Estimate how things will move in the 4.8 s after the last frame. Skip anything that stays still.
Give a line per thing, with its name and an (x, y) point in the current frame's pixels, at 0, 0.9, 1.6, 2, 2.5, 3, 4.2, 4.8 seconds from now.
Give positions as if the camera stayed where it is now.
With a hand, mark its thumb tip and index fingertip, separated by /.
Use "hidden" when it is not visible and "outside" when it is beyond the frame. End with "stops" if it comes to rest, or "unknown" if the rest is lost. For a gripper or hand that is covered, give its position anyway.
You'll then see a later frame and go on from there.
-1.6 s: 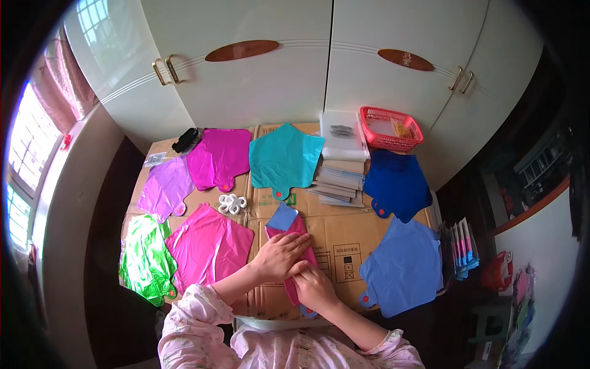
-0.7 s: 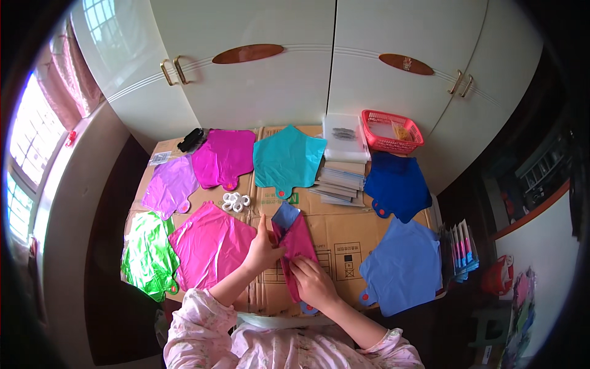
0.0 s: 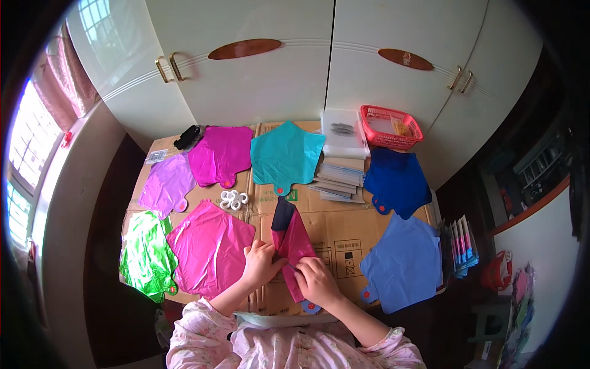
folded pink and blue foil balloon bundle: (294, 252) (295, 253) (297, 265) (300, 273) (310, 278) (309, 280) stops
left hand: (286, 261)/(273, 258) (286, 261)/(276, 257) (286, 263)/(285, 257) (284, 269)/(293, 258) (280, 277)/(294, 264) (278, 288)/(292, 265) (284, 295)/(292, 276) (282, 299)/(287, 275)
right hand: (299, 274)/(297, 267) (304, 274)/(300, 265) (308, 270)/(309, 257) (307, 272)/(310, 260) (305, 281)/(311, 258) (330, 261)/(321, 248) (317, 277)/(300, 272) (316, 276)/(300, 272)

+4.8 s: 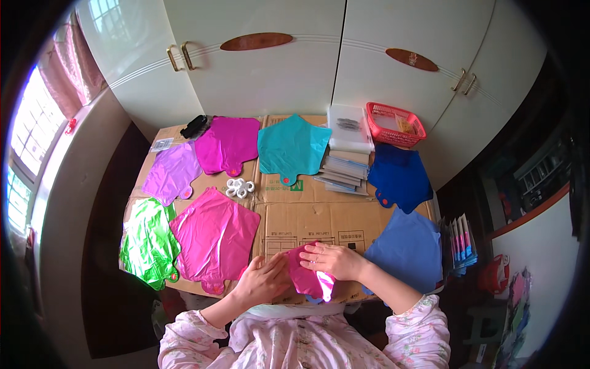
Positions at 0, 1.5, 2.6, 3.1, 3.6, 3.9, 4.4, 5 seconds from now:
left hand: (285, 288)/(291, 265) (284, 274)/(285, 274) (291, 271)/(288, 272) (293, 258)/(289, 253) (292, 281)/(292, 275) (291, 281)/(291, 277) (291, 282)/(292, 277) (288, 286)/(290, 276)
right hand: (319, 266)/(304, 262) (328, 270)/(320, 263) (321, 265)/(319, 260) (322, 252)/(322, 246) (325, 254)/(325, 255) (326, 253)/(325, 254) (320, 271)/(313, 257) (316, 282)/(312, 259)

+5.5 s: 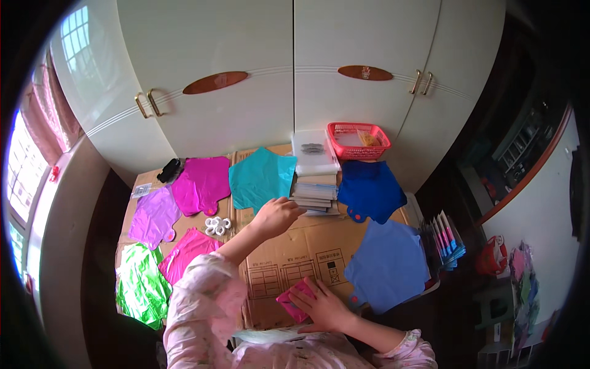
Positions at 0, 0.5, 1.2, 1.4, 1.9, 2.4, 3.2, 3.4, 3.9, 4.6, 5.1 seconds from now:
folded pink and blue foil balloon bundle: (297, 301) (300, 306) (309, 317) (307, 286) (282, 283) (283, 279) (287, 280) (287, 279) (287, 283) stops
backing card with blue flap: hidden (317, 200) (301, 234) (285, 269) (289, 270) (291, 270) (288, 273) (287, 273) (287, 277) stops
small white ribbon roll: hidden hidden hidden hidden hidden hidden hidden hidden (224, 220) (288, 259) (292, 265)
left hand: (296, 216)/(299, 214) (303, 213)/(302, 213) (273, 258)/(281, 256) (254, 296)/(263, 290) (276, 316)/(271, 296) (279, 317)/(275, 296) (280, 321)/(288, 300) (280, 322)/(288, 300) (303, 333)/(297, 305) (300, 332)/(298, 305) (298, 331)/(298, 304)
right hand: (301, 329)/(293, 294) (305, 327)/(297, 300) (318, 320)/(309, 309) (310, 290)/(310, 283) (279, 278)/(286, 260) (278, 278)/(285, 260) (306, 292)/(281, 266) (305, 291)/(281, 266) (229, 224)/(229, 224) (292, 263)/(292, 260) (291, 271)/(296, 260)

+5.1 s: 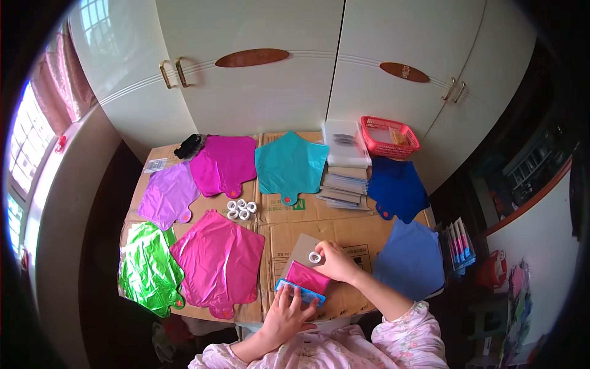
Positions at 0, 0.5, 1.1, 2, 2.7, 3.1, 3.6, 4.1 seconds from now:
clear plastic bag: hidden hidden hidden hidden (347, 143) (342, 144) (345, 146) (343, 210)
left hand: (315, 326)/(319, 298) (314, 326)/(320, 300) (315, 325)/(319, 298) (302, 310)/(315, 296) (307, 301)/(317, 293) (306, 303)/(319, 292) (305, 300)/(312, 289) (293, 293)/(299, 281)
right hand: (314, 263)/(319, 252) (310, 269)/(311, 263) (308, 272)/(302, 271) (308, 272)/(315, 261) (348, 167)/(347, 155) (345, 166)/(344, 166) (352, 160)/(354, 160) (337, 237)/(337, 236)

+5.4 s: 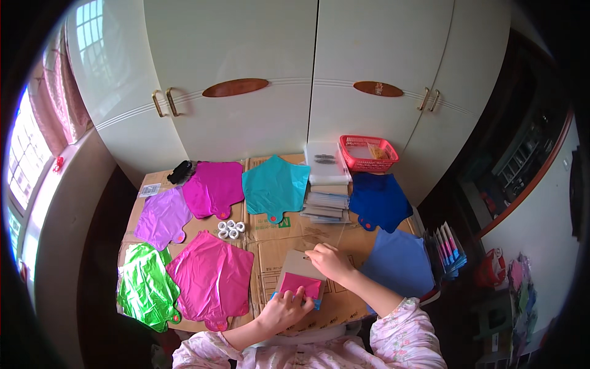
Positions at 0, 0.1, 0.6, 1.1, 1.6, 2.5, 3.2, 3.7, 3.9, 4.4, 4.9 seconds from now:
folded pink and blue foil balloon bundle: (301, 286) (301, 285) (297, 268) (302, 265) (304, 259) (303, 261) (303, 265) (301, 268) (301, 265) (303, 263) (300, 259)
backing card with blue flap: (301, 278) (301, 276) (304, 258) (304, 258) (304, 251) (304, 249) (303, 255) (301, 257) (301, 255) (304, 252) (301, 246)
clear plastic bag: (320, 238) (320, 236) (311, 236) (307, 243) (306, 240) (304, 245) (301, 249) (298, 252) (300, 249) (304, 247) (301, 244)
left hand: (298, 307)/(304, 299) (299, 307)/(305, 298) (300, 291)/(306, 282) (300, 287)/(306, 277) (296, 290)/(306, 275) (280, 276)/(282, 279) (282, 279)/(283, 278) (286, 276)/(284, 274) (285, 273)/(282, 275) (277, 272)/(281, 273) (280, 276)/(280, 278)
right hand: (313, 258)/(309, 255) (313, 260)/(309, 258) (307, 268)/(304, 265) (319, 270)/(313, 259) (316, 278)/(311, 266) (321, 278)/(318, 277) (316, 280)/(316, 272) (314, 282)/(312, 269) (313, 282)/(311, 271) stops

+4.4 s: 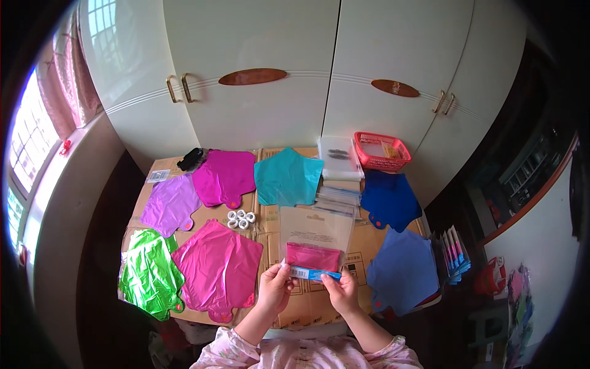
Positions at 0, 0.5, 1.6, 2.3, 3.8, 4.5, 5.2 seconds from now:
folded pink and blue foil balloon bundle: (313, 257) (310, 253) (305, 255) (304, 256) (301, 277) (300, 289) (306, 268)
backing card with blue flap: (314, 245) (312, 240) (303, 242) (302, 243) (311, 270) (312, 281) (311, 262)
clear plastic bag: (315, 241) (312, 237) (303, 241) (302, 241) (314, 269) (316, 280) (312, 261)
left hand: (286, 265)/(290, 266) (289, 269)/(289, 271) (297, 275)/(289, 267) (297, 275)/(290, 266) (283, 290)/(285, 286) (280, 297)/(284, 293) (285, 289)/(279, 281)
right hand: (323, 275)/(322, 267) (322, 273)/(320, 269) (325, 269)/(324, 275) (332, 264)/(326, 276) (361, 251)/(348, 244) (353, 265)/(348, 264) (336, 245)/(335, 244)

